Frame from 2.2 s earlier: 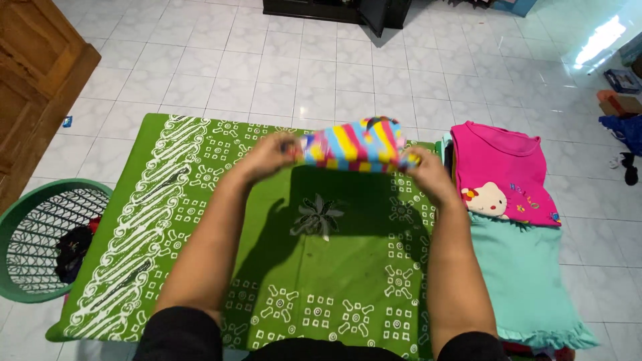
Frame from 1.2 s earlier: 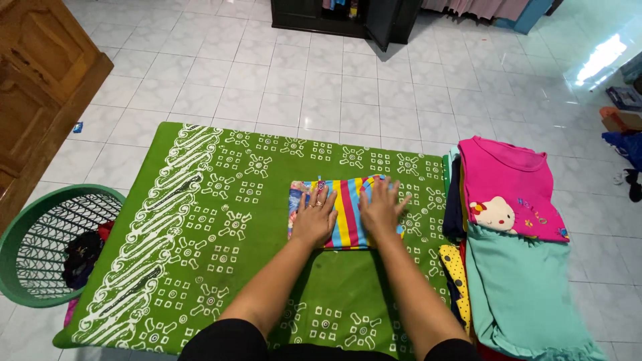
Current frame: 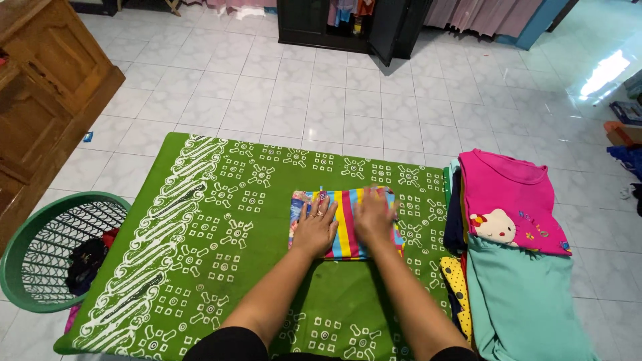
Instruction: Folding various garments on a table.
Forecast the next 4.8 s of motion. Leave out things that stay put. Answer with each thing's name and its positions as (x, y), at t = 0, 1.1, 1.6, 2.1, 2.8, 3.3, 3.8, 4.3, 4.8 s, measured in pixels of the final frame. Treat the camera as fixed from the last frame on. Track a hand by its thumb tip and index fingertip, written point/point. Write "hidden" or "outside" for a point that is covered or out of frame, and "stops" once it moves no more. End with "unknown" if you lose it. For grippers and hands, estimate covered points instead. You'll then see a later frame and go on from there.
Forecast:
left hand: (336, 222)/(334, 202) (335, 221)/(333, 200) (337, 219)/(331, 197) (312, 200)/(301, 197) (303, 192)/(292, 184) (348, 216)/(342, 194) (340, 248)/(339, 209) (309, 247)/(331, 224) (335, 231)/(339, 215)
right hand: (358, 205)/(371, 191) (356, 201)/(372, 188) (349, 205)/(357, 189) stops

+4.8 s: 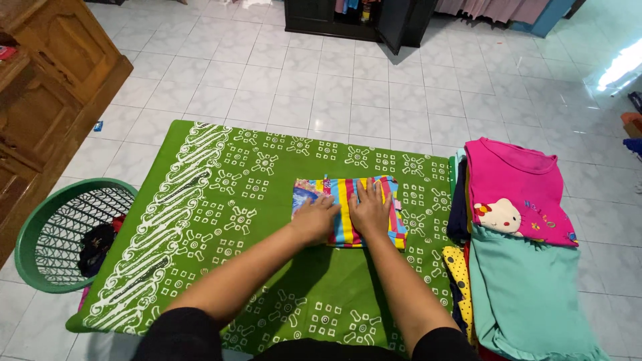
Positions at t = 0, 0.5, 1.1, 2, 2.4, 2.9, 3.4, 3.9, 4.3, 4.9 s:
left hand: (334, 225)/(339, 210) (345, 213)/(342, 190) stops
right hand: (352, 195)/(359, 179) (357, 195)/(378, 178) (356, 199)/(372, 179) (336, 210)/(345, 188) (363, 198)/(377, 182) (366, 201)/(381, 182) (366, 202)/(381, 184) (365, 198)/(378, 178) (340, 211)/(347, 189) (343, 213)/(352, 189)

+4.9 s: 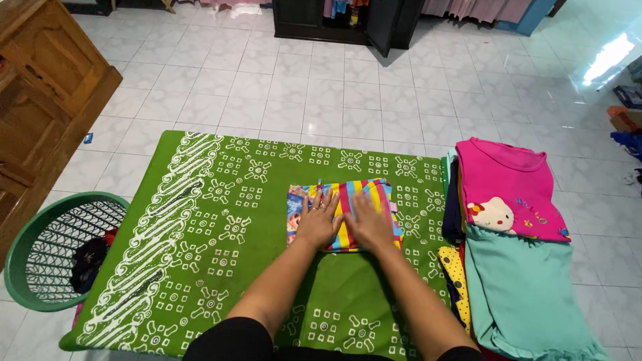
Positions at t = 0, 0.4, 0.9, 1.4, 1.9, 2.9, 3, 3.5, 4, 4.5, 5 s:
colorful striped child's shirt with Elsa print: (343, 217) (343, 217) (341, 223) (340, 224) (351, 205) (343, 225) stops
left hand: (341, 216)/(336, 193) (341, 217)/(336, 193) (319, 204)/(308, 180) (319, 199)/(312, 197) (338, 172)/(348, 172) (314, 242)/(306, 211) (318, 239)/(306, 210) (342, 238)/(336, 211) (336, 214)/(326, 190) (329, 190)/(325, 172) (304, 171)/(297, 152)
right hand: (343, 217)/(351, 193) (346, 219)/(356, 198) (382, 238)/(402, 218) (343, 248)/(340, 254) (360, 216)/(350, 205) (369, 249)/(376, 224) (369, 243)/(379, 220) (347, 221)/(367, 203) (353, 208)/(367, 189) (355, 189)/(362, 174) (373, 172)/(379, 160)

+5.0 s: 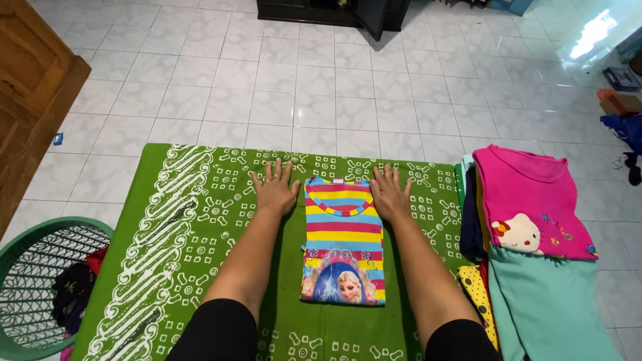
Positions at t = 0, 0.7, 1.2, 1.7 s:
colorful striped child's shirt with Elsa print: (343, 240) (337, 236) (359, 249) (477, 283)
left hand: (298, 181)/(289, 160) (318, 239)/(302, 208) (335, 243)/(342, 244) (446, 271)/(453, 257)
right hand: (372, 181)/(377, 166) (358, 247)/(374, 233) (381, 239)/(373, 217) (539, 284)/(500, 254)

